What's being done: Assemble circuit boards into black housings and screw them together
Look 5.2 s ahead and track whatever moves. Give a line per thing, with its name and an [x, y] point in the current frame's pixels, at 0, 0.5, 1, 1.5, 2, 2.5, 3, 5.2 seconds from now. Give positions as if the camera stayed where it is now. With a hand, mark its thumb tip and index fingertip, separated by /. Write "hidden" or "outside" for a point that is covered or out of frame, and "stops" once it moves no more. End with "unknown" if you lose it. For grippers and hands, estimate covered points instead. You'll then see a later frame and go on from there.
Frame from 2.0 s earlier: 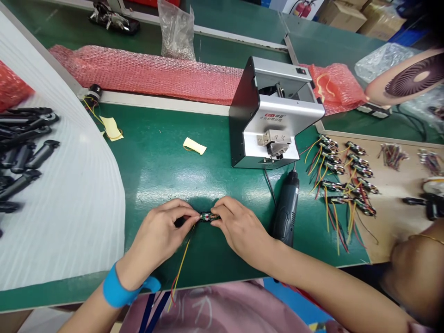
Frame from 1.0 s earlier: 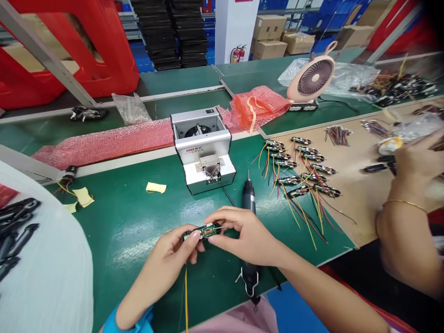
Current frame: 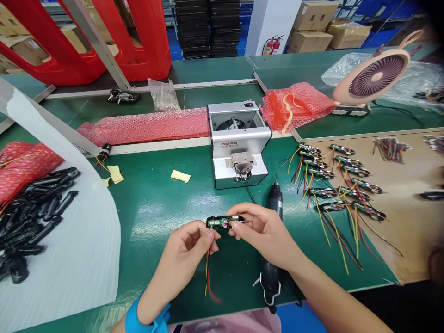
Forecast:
black housing with wired circuit board: [225, 222] [229, 230] [230, 231] [231, 233] [228, 234] [226, 234] [217, 231] [212, 223]
left hand: [216, 230]/[213, 245] [218, 235]/[215, 252] [218, 238]/[216, 253] [220, 243]/[216, 257] [215, 236]/[212, 256] [216, 237]/[212, 259] [209, 234]/[213, 230] [209, 230]/[213, 223]
right hand: [230, 224]/[225, 216] [222, 232]/[220, 233] [220, 235]/[223, 235] [223, 242]/[228, 240] [220, 242]/[217, 237] [219, 239]/[219, 237] [223, 243]/[217, 226] unknown

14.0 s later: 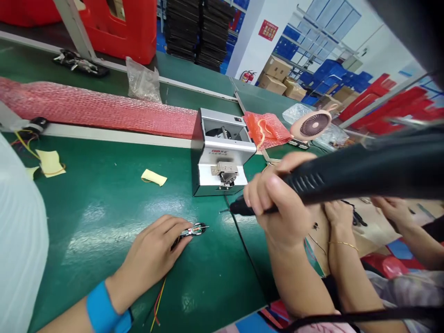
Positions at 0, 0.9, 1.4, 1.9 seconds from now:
black electric screwdriver: [340, 176] [295, 215] [274, 239] [328, 268]
right hand: [260, 173]/[280, 170] [227, 214]/[239, 208] [214, 225]/[225, 230] [229, 235]/[247, 224]

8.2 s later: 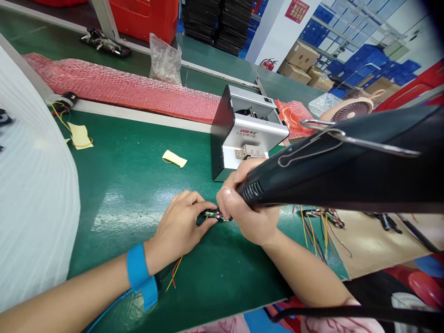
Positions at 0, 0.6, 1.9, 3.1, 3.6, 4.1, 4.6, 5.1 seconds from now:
black electric screwdriver: [326, 168] [324, 175] hidden hidden outside outside outside outside
right hand: [221, 189]/[237, 183] [237, 183]/[251, 168] unknown

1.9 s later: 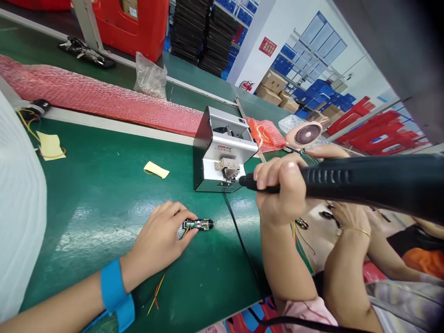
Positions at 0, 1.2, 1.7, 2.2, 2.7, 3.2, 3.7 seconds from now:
black electric screwdriver: hidden hidden [349, 168] [340, 150] [354, 153] [341, 159] [394, 144]
left hand: [195, 229]/[196, 221] [195, 227]/[196, 218] [195, 227]/[195, 219] [195, 227]/[195, 219] [195, 227]/[194, 219] [194, 227]/[195, 219] [195, 223]/[199, 206]

